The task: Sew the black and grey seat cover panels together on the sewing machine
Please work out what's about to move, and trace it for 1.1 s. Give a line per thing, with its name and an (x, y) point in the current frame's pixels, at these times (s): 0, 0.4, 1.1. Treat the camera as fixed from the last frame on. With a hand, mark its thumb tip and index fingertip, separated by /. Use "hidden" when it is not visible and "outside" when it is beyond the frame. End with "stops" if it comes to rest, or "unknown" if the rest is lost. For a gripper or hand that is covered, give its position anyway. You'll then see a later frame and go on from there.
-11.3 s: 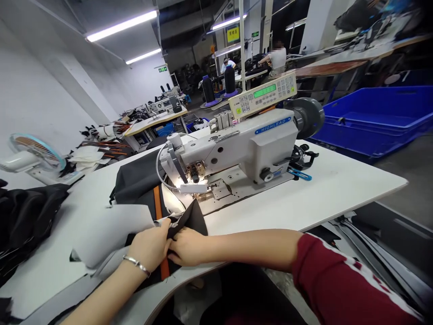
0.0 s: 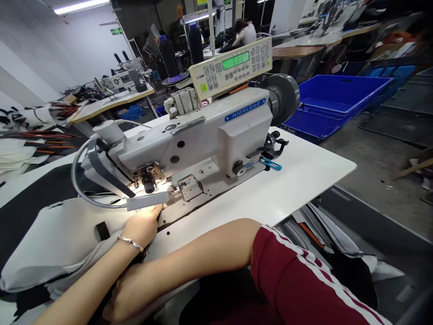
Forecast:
black and grey seat cover panels with orange trim: (78, 239) (81, 242) (55, 278)
left hand: (149, 217)/(160, 206) (150, 215)/(159, 210) (148, 247)/(158, 230)
right hand: (111, 303)/(122, 305) (139, 303)/(143, 303) (162, 282)/(146, 294)

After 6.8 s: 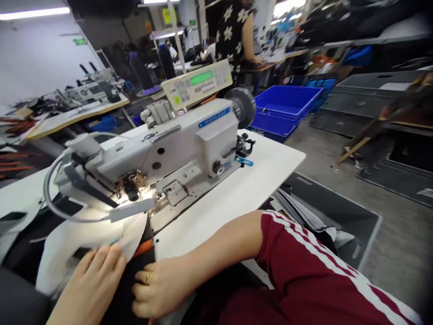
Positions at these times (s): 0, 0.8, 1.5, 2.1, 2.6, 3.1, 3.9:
black and grey seat cover panels with orange trim: (78, 253) (66, 286) (78, 267) (83, 260) (58, 274) (62, 286) (81, 270)
right hand: (136, 324)/(138, 306) (148, 302)/(153, 303) (151, 279)/(157, 282) (152, 259)/(156, 264) (152, 259)/(153, 262) (135, 315)/(134, 295) (148, 303)/(149, 297)

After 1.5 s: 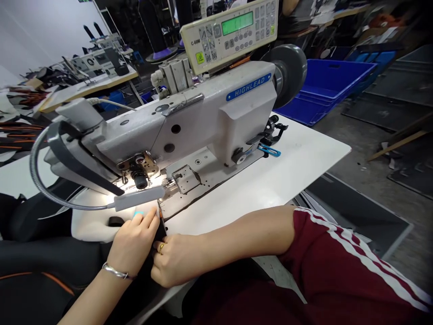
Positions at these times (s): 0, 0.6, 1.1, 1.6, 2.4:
black and grey seat cover panels with orange trim: (85, 248) (90, 242) (65, 255) (69, 265) (88, 251)
left hand: (147, 223)/(156, 215) (152, 211)/(156, 207) (131, 227)/(130, 225) (135, 249)/(154, 236) (141, 235)/(157, 219)
right hand: (159, 265)/(166, 268) (160, 246)/(164, 250) (160, 245)/(161, 247) (144, 297)/(143, 277) (157, 287)/(157, 280)

